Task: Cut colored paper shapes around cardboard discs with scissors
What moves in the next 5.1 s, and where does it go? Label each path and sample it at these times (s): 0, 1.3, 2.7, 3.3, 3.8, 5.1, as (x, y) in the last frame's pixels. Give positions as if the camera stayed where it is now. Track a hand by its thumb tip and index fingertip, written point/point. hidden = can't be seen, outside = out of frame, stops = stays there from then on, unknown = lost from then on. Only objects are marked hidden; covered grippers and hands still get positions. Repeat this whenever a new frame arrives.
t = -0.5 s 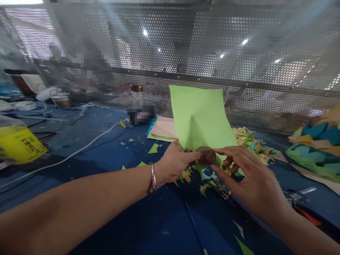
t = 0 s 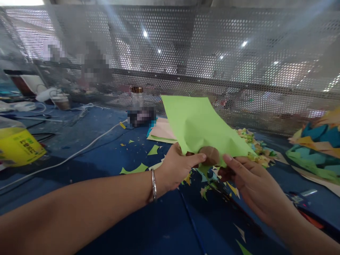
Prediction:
large green paper sheet: (201, 129) (191, 131) (181, 128) (190, 135) (191, 133) (185, 130)
brown cardboard disc: (209, 156) (209, 163) (198, 149) (206, 156) (206, 156) (205, 152)
small dark scissors: hidden hidden (218, 189) (220, 180) (217, 175) (224, 173)
left hand: (213, 157)/(208, 147) (213, 158)/(206, 153) (202, 148)/(197, 150) (210, 153)/(203, 149) (215, 154)/(206, 150) (212, 148)/(207, 144)
right hand: (220, 156)/(220, 169) (213, 170)/(211, 156) (226, 195)/(231, 202) (221, 172)/(229, 183) (214, 168)/(222, 180) (217, 158)/(218, 170)

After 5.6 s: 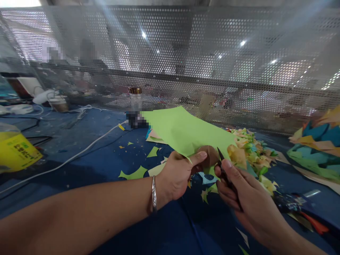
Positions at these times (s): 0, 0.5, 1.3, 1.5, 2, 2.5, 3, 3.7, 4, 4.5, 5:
large green paper sheet: (187, 132) (190, 130) (190, 122) (188, 114) (204, 123) (211, 132) (222, 126) (223, 124) (218, 128) (215, 136) (215, 146)
brown cardboard disc: (207, 156) (211, 157) (205, 155) (200, 152) (205, 159) (208, 163) (206, 162) (203, 161) (204, 163) (213, 170) (199, 157)
small dark scissors: (226, 171) (228, 168) (226, 169) (225, 170) (227, 171) (225, 166) (222, 164) (220, 164) (223, 162) (235, 161) (231, 164)
left hand: (214, 153)/(206, 151) (220, 153)/(208, 159) (209, 152)/(205, 144) (206, 150)/(204, 143) (212, 157)/(206, 146) (219, 162)/(212, 154) (219, 160)/(208, 161) (212, 161)/(199, 168) (215, 164)/(205, 170) (235, 172)/(221, 166) (210, 155)/(206, 155)
right hand: (215, 162)/(217, 178) (220, 162)/(223, 181) (223, 160)/(221, 181) (219, 162)/(220, 183) (222, 161)/(225, 185) (223, 161)/(224, 184) (220, 162)/(228, 186) (219, 165)/(232, 187) (215, 169)/(223, 182) (219, 168)/(219, 171) (221, 163)/(219, 181)

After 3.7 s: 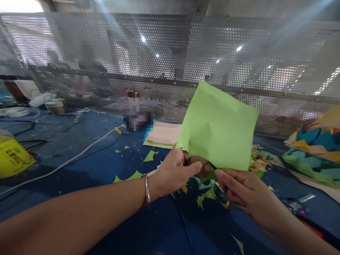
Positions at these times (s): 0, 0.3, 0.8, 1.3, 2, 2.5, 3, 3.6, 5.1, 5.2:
large green paper sheet: (218, 130) (213, 133) (209, 141) (210, 151) (220, 154) (217, 155) (217, 155) (218, 156) (217, 163) (217, 163)
brown cardboard disc: (199, 166) (199, 168) (208, 176) (195, 162) (201, 167) (205, 173) (203, 172) (205, 173) (203, 177) (202, 178)
small dark scissors: (215, 169) (218, 167) (230, 166) (226, 169) (222, 173) (218, 169) (217, 171) (219, 171) (224, 181) (224, 182)
left hand: (208, 166)/(194, 173) (210, 169)/(201, 175) (229, 178)/(216, 172) (206, 160)/(202, 160) (217, 165)/(208, 166) (226, 173)/(212, 177) (222, 175)/(211, 173) (220, 176)/(211, 174) (216, 191)/(211, 187) (216, 190)/(211, 187)
right hand: (214, 170)/(228, 192) (210, 174)/(218, 188) (214, 173)/(215, 176) (216, 169)/(215, 186) (217, 167)/(215, 187) (218, 170)/(221, 191) (220, 170)/(224, 192) (222, 173)/(230, 195) (217, 182)/(239, 200) (217, 183)/(237, 200)

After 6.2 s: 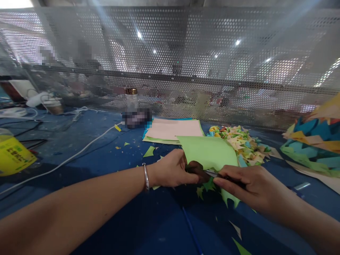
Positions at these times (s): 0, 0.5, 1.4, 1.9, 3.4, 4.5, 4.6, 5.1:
large green paper sheet: (212, 156) (210, 157) (212, 156) (215, 168) stops
brown cardboard disc: (198, 172) (197, 173) (209, 183) (207, 176) (206, 159) (203, 160) (203, 160) (202, 163)
small dark scissors: (219, 176) (217, 177) (224, 165) (221, 161) (221, 159) (221, 161) (221, 161) (219, 164)
left hand: (208, 185)/(213, 176) (207, 189)/(212, 180) (221, 199)/(218, 194) (218, 189)/(209, 178) (215, 165)/(213, 166) (211, 165)/(207, 168) (210, 165)/(207, 167) (210, 169)/(202, 171)
right hand: (214, 180)/(230, 193) (212, 181)/(229, 193) (216, 170)/(228, 183) (216, 167)/(217, 177) (221, 159)/(220, 180) (222, 164)/(227, 184) (221, 164)/(226, 183) (218, 167)/(226, 186)

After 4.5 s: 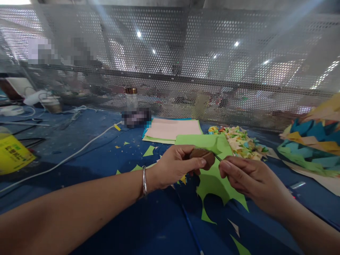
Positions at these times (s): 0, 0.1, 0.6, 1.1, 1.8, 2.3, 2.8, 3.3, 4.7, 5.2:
brown cardboard disc: (202, 159) (202, 159) (201, 162) (202, 167) (201, 169) (200, 171) (197, 174) (195, 186) (190, 195) (190, 195)
small dark scissors: (220, 160) (220, 160) (218, 163) (217, 167) (220, 169) (218, 171) (218, 174) (221, 164) (220, 166) (225, 160)
left hand: (210, 164)/(206, 167) (209, 164)/(206, 166) (209, 168)/(202, 170) (209, 173)/(202, 175) (208, 178)/(209, 179) (203, 182)/(210, 181) (199, 185)/(208, 185) (199, 197)/(205, 191) (188, 163)/(175, 148) (189, 160)/(174, 147)
right hand: (221, 163)/(225, 182) (220, 163)/(225, 182) (217, 166)/(224, 185) (213, 168)/(225, 186) (211, 171)/(234, 187) (211, 174)/(223, 190) (208, 175)/(225, 191) (214, 167)/(221, 180) (209, 171)/(219, 176) (214, 162)/(229, 171)

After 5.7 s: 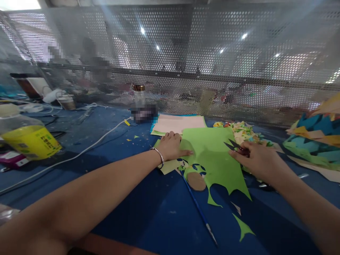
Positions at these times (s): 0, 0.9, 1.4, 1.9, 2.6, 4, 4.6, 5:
large green paper sheet: (212, 157) (219, 143) (225, 128) (194, 121) (187, 122) stops
brown cardboard disc: (196, 181) (196, 181) (196, 181) (196, 181) (196, 181) (210, 189) stops
small dark scissors: (239, 149) (248, 138) (272, 134) (254, 136) (219, 170) (222, 191) (218, 176) (227, 159)
small brown cardboard piece: hidden hidden hidden hidden hidden (168, 161) (196, 163) (213, 154)
pale yellow paper square: (170, 166) (170, 166) (170, 166) (170, 166) (170, 166) (162, 155) (152, 151) (152, 151)
left hand: (192, 153)/(181, 141) (190, 141)/(181, 129) (193, 132)/(187, 127) (179, 130)/(178, 131) (174, 127)/(173, 121) (162, 166)/(169, 158) (200, 160)/(196, 159) (189, 139)/(191, 142)
right hand: (228, 152)/(242, 158) (237, 142)/(248, 144) (250, 133)/(265, 138) (241, 138)/(251, 142) (210, 170)/(213, 176) (214, 196)/(210, 186) (208, 174)/(207, 178) (216, 158)/(216, 167)

